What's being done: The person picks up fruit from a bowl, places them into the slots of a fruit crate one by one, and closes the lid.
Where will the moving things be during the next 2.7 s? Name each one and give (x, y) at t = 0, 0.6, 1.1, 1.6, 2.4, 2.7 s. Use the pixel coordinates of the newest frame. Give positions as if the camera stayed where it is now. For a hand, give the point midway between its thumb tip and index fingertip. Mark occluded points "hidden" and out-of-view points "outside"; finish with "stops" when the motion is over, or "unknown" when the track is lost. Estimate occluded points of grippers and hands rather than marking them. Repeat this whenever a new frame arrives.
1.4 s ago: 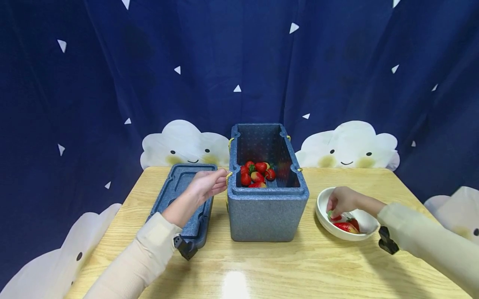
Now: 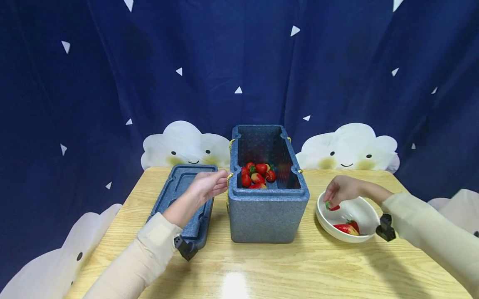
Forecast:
small strawberry with green leafy top: (332, 206) (327, 192) (321, 179) (313, 163) (298, 140) (291, 135)
right hand: (330, 205) (327, 188) (322, 177) (315, 160) (300, 137) (293, 131)

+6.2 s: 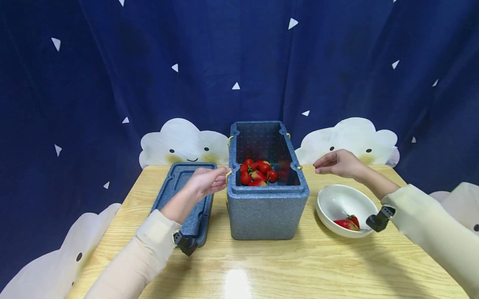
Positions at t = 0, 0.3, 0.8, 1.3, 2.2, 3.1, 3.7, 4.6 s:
large red and yellow strawberry: (346, 224) (346, 224) (346, 224) (342, 221) (336, 213) (336, 212) (331, 196) (323, 176)
right hand: (316, 169) (325, 186) (341, 216) (342, 221) (337, 212) (336, 211) (333, 194) (325, 174)

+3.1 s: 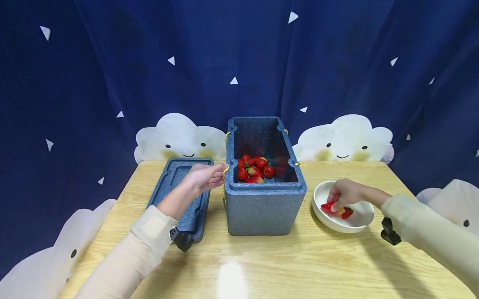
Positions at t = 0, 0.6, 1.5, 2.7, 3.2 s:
large red and yellow strawberry: (332, 208) (328, 193) (320, 173) (305, 149) (296, 137)
right hand: (332, 208) (329, 191) (322, 171) (308, 145) (298, 134)

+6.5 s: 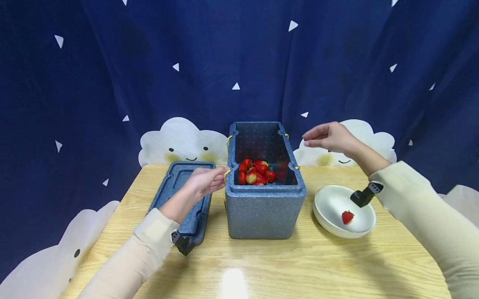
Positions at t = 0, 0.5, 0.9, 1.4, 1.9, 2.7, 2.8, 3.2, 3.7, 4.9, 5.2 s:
small red strawberry: (347, 217) (347, 217) (347, 217) (345, 215) (340, 215) (333, 203) (332, 199) (329, 188) (319, 174) (311, 139) (297, 128)
right hand: (306, 142) (322, 183) (330, 205) (347, 219) (343, 219) (335, 206) (334, 201) (330, 190) (321, 176) (314, 140) (300, 130)

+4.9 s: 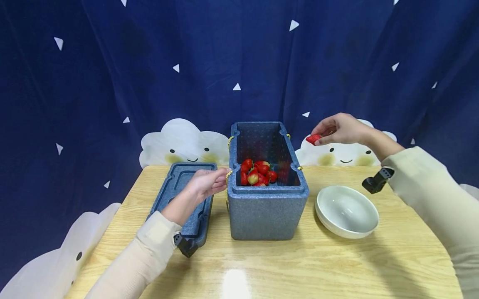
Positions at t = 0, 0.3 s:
small red strawberry: (314, 139) (299, 129)
right hand: (317, 140) (302, 131)

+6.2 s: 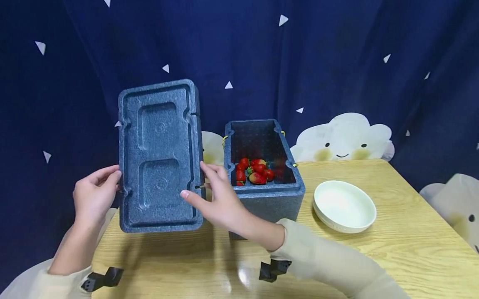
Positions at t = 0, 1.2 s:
blue foam crate lid: (159, 155) (232, 81)
left hand: (120, 168) (179, 105)
right hand: (195, 176) (290, 114)

